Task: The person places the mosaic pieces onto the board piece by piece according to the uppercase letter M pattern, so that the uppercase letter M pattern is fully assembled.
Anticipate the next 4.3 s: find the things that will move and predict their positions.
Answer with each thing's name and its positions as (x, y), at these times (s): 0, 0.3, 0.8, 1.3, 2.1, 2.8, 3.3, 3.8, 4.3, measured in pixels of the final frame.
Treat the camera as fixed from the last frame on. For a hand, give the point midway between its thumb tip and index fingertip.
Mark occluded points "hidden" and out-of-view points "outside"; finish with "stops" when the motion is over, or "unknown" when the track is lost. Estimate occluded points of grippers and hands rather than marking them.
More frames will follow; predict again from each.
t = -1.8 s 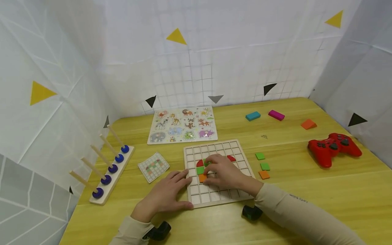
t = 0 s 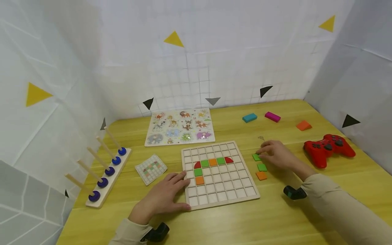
green square mosaic tile: (257, 157) (258, 153) (259, 154) (241, 155) (218, 169) (211, 170) (215, 169) stops
right hand: (262, 155) (265, 153) (264, 154) (247, 159) (224, 170) (218, 171) (221, 170) (221, 169) (236, 162)

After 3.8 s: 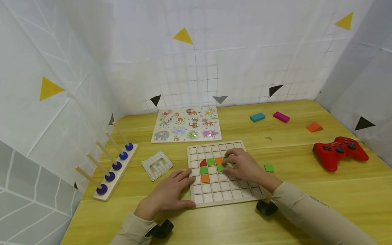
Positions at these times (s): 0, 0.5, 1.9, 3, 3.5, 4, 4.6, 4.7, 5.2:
green square mosaic tile: (269, 168) hidden (252, 163) (238, 165) stops
orange square mosaic tile: (268, 176) (268, 176) (268, 176) (268, 176) (268, 176) (268, 176) (268, 176) (268, 177) (263, 170)
right hand: (227, 169) (242, 162) (258, 167) (244, 166) (244, 167) (262, 168) (275, 179) (276, 179) (268, 173)

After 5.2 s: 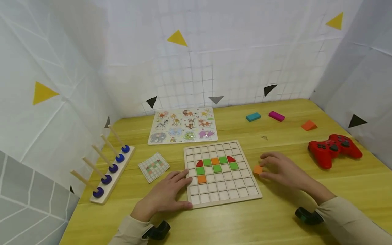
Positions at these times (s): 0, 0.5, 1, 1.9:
orange square mosaic tile: (258, 169) (240, 168) (237, 172) hidden
right hand: (264, 172) (246, 169) (244, 174) unknown

